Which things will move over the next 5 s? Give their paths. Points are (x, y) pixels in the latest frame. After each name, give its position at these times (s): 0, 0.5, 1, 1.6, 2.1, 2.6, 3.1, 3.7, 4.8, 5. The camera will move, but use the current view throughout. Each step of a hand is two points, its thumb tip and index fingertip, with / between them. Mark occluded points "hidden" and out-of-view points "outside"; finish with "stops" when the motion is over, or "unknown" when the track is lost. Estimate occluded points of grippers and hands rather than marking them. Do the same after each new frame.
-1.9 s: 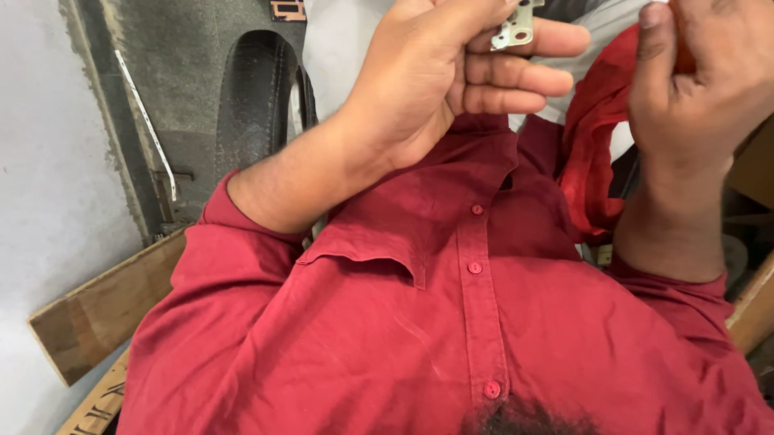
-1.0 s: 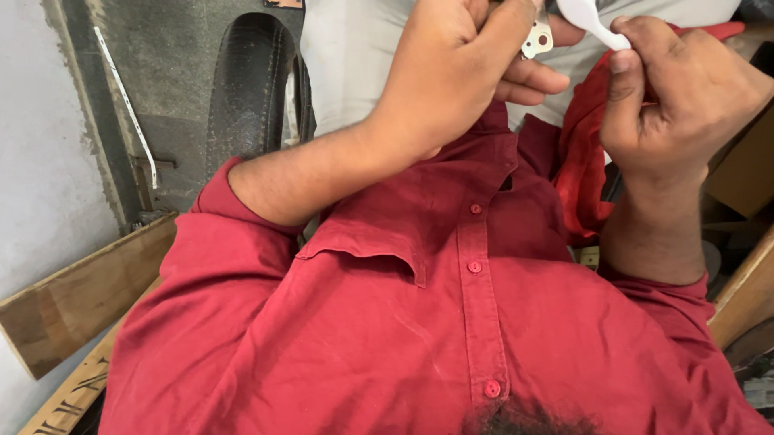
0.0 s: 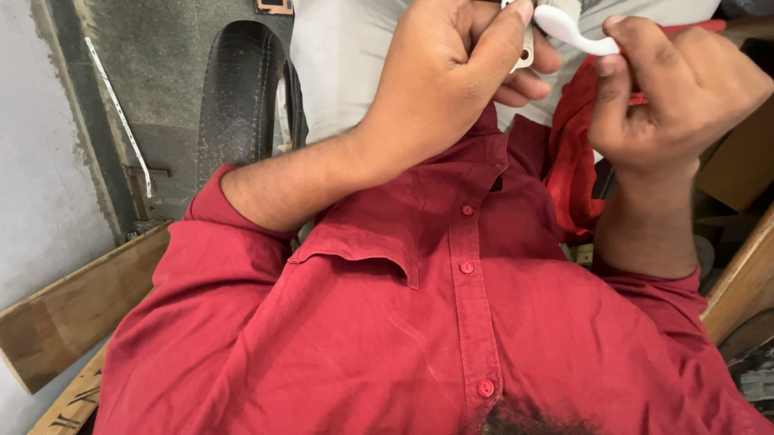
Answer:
white and orange toothbrush: (611, 47) (628, 40) (627, 32) (599, 42) (624, 31) (660, 50) (698, 71) (700, 100) (696, 122) (693, 127)
small silver metal bracket: (522, 42) (511, 15) (513, 9) hidden hidden outside (593, 65) (586, 92) (589, 108) (585, 103)
left hand: (523, 6)/(538, 41) (528, 23)/(496, 56) (526, 15)/(507, 6) (523, 20)/outside (521, 29)/outside (512, 28)/outside (562, 59)/(560, 47) (548, 85)/(564, 84) (565, 100)/(583, 87) (557, 100)/(579, 88)
right hand: (618, 57)/(627, 24) (622, 59)/(636, 20) (616, 43)/outside (594, 49)/(608, 13) (615, 43)/outside outside (742, 86)/(645, 67) (585, 131)/(608, 93) (574, 129)/(607, 104) (569, 130)/(603, 109)

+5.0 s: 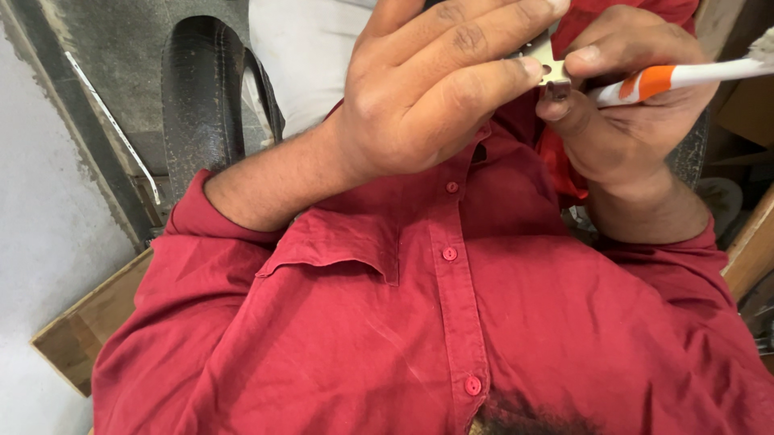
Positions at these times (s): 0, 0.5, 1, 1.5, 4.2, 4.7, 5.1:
white and orange toothbrush: (680, 75) (683, 63) (692, 50) (684, 51) hidden hidden hidden
small silver metal bracket: (548, 65) (560, 79) (566, 67) (533, 44) outside outside (627, 23)
left hand: (508, 69)/(524, 56) (514, 76)/(529, 57) (507, 73)/(540, 45) (495, 75)/(544, 52) unknown
right hand: (542, 94)/(577, 66) (543, 100)/(593, 54) (553, 93)/(600, 43) (569, 74)/(574, 66) outside outside outside

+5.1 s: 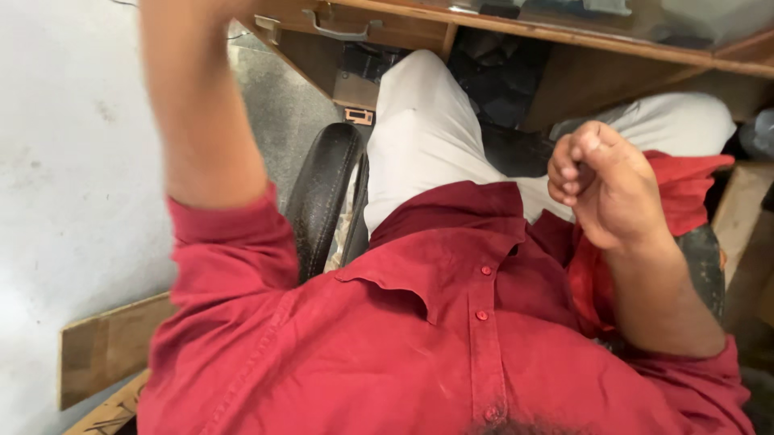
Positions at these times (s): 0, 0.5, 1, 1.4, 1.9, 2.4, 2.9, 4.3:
small silver metal bracket: (617, 180) (697, 234) (703, 258) (707, 276) (712, 298) (698, 289) (706, 269) (684, 248)
dark metal lever plate with pin: hidden (624, 182) (649, 216) (642, 227) (644, 251) (640, 239) (642, 216) (621, 206)
right hand: (591, 140)/(586, 160) (608, 217)/(658, 175) (664, 229)/(694, 225) (663, 243)/(684, 246) (626, 262)/(646, 250) (613, 252)/(636, 239) (628, 239)/(640, 225) (597, 218)/(619, 210)

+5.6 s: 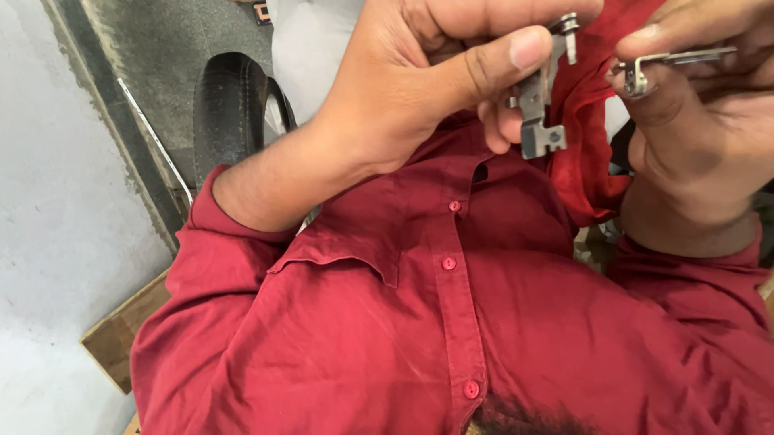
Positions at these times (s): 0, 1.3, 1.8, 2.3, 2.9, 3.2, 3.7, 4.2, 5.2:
small silver metal bracket: (659, 64) outside outside outside outside outside (641, 26) (647, 54) hidden
dark metal lever plate with pin: (538, 94) (548, 23) (553, 19) (557, 28) (567, 34) (555, 46) (552, 32) (531, 59) (529, 59)
left hand: (524, 44)/(562, 24) (508, 3)/(514, 18) (520, 21)/(507, 24) (525, 27)/(515, 30) (542, 41)/(550, 5) (538, 34)/(547, 4) (519, 8)/(527, 34) (505, 36)/(511, 57) (498, 33)/(498, 56)
right hand: (628, 73)/(640, 48) outside outside outside outside (617, 17)/(628, 4) (638, 52)/(713, 4) (640, 65)/(705, 55) unknown

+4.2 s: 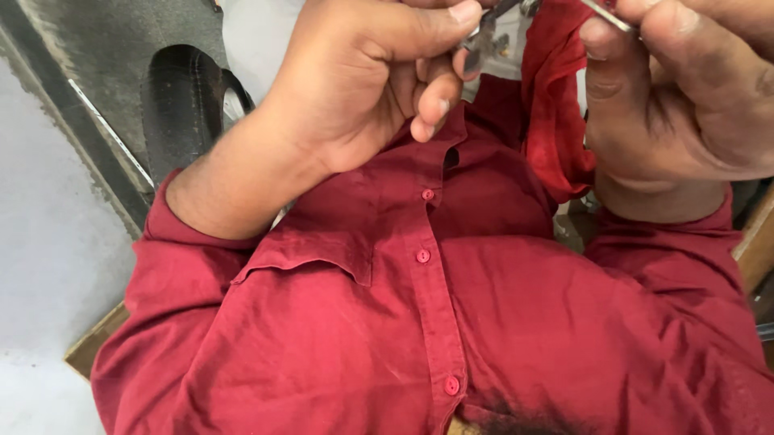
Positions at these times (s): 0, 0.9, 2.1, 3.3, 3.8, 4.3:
small silver metal bracket: (608, 16) hidden (600, 26) (601, 29) (564, 38) hidden
dark metal lever plate with pin: (486, 29) (485, 30) (499, 19) (490, 28) (485, 31) (485, 41)
left hand: (456, 4)/(464, 28) (449, 1)/(452, 28) outside/(452, 6) outside/(448, 17) outside/(441, 14) (434, 18)/(438, 33)

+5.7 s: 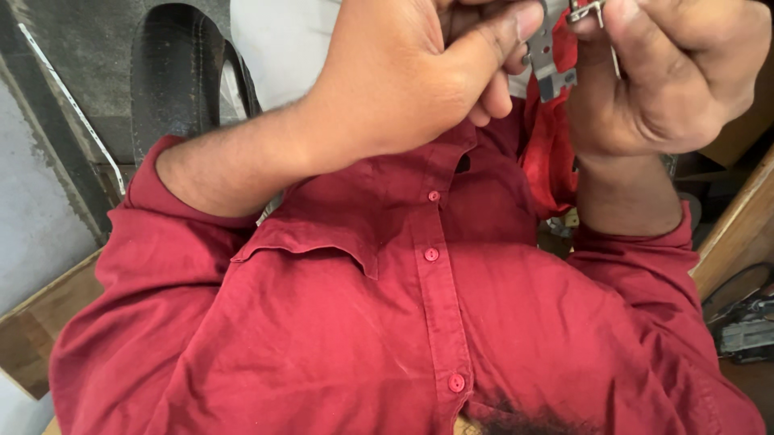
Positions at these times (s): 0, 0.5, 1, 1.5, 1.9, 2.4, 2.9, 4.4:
small silver metal bracket: (596, 19) (611, 30) (603, 9) (618, 9) (610, 13) (604, 7) outside hidden
dark metal lever plate with pin: (544, 53) (552, 70) (558, 63) (573, 61) (558, 67) (563, 46) (571, 33) (558, 21)
left hand: (532, 9)/(531, 36) (538, 35)/(577, 18) (545, 32)/(565, 43) (551, 29)/outside (538, 29)/outside (489, 31)/outside (519, 11)/outside (524, 28)/(517, 29)
right hand: (599, 2)/(617, 7) (611, 16)/(632, 26) outside (587, 3)/outside (608, 7)/outside (578, 27)/outside (607, 41)/outside (631, 8)/(616, 13)

